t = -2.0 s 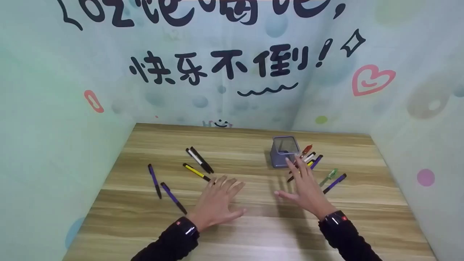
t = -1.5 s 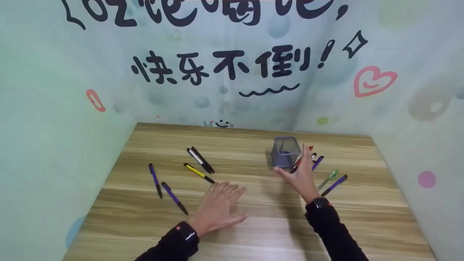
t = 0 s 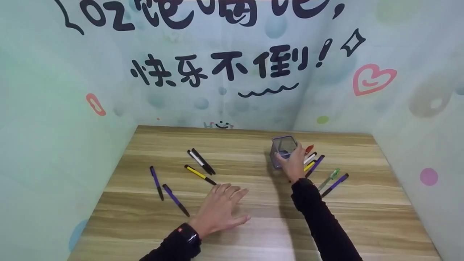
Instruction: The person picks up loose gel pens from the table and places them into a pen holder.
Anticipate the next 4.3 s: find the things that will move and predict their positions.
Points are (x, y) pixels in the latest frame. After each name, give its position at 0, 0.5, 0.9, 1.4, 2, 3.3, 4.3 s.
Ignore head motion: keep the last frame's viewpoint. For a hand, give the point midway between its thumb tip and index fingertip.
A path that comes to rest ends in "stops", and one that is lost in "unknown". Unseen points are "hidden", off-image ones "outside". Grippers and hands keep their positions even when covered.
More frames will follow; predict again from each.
mesh pen holder: (284, 152) (281, 153) (275, 160) (265, 177) (261, 199) (262, 212) (263, 213)
right hand: (285, 142) (284, 145) (278, 151) (270, 169) (264, 193) (262, 205) (265, 208)

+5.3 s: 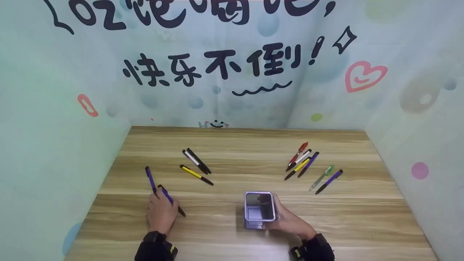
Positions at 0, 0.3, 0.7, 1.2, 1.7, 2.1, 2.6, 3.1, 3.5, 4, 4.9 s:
purple gel pen: (170, 199) (172, 200) (172, 200) (172, 195) (184, 190) (202, 187) (236, 191) (255, 200) (261, 199) (256, 201) (254, 205)
left hand: (166, 188) (168, 188) (170, 187) (167, 187) (183, 182) (203, 182) (236, 186) (257, 195) (262, 198) (262, 194) (234, 179)

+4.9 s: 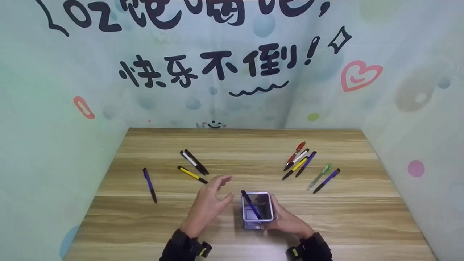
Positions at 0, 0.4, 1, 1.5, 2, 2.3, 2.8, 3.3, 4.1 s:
purple gel pen: (149, 185) (149, 185) (149, 185) (149, 185) (152, 180) (157, 180) (157, 181) (167, 179) (220, 173)
left hand: (231, 180) (205, 173) (170, 174) (152, 176) (153, 179) (156, 180) (156, 183) (168, 180) (222, 174)

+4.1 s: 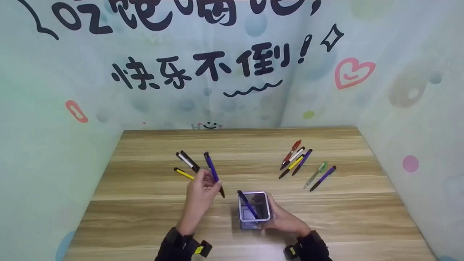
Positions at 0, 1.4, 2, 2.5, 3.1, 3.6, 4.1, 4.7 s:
purple gel pen: (215, 175) (248, 213) (245, 211) stops
left hand: (217, 175) (248, 191) (224, 175) (205, 170) (194, 171) (192, 171) (189, 174) (188, 179)

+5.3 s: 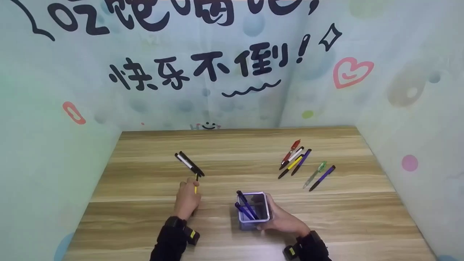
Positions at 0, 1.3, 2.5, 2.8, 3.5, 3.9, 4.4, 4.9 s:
yellow gel pen: (196, 191) (238, 188) (240, 200) stops
left hand: (197, 184) (236, 181) (218, 182) (209, 177) (197, 165) (192, 162) (190, 161) (182, 164)

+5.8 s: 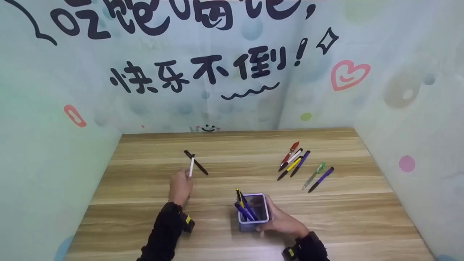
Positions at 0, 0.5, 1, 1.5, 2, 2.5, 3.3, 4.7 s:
white gel pen: (191, 174) (213, 175) (232, 182) (248, 195) (257, 197) stops
left hand: (189, 168) (213, 170) (233, 180) (248, 190) (257, 191) (259, 190) (231, 168) (198, 156)

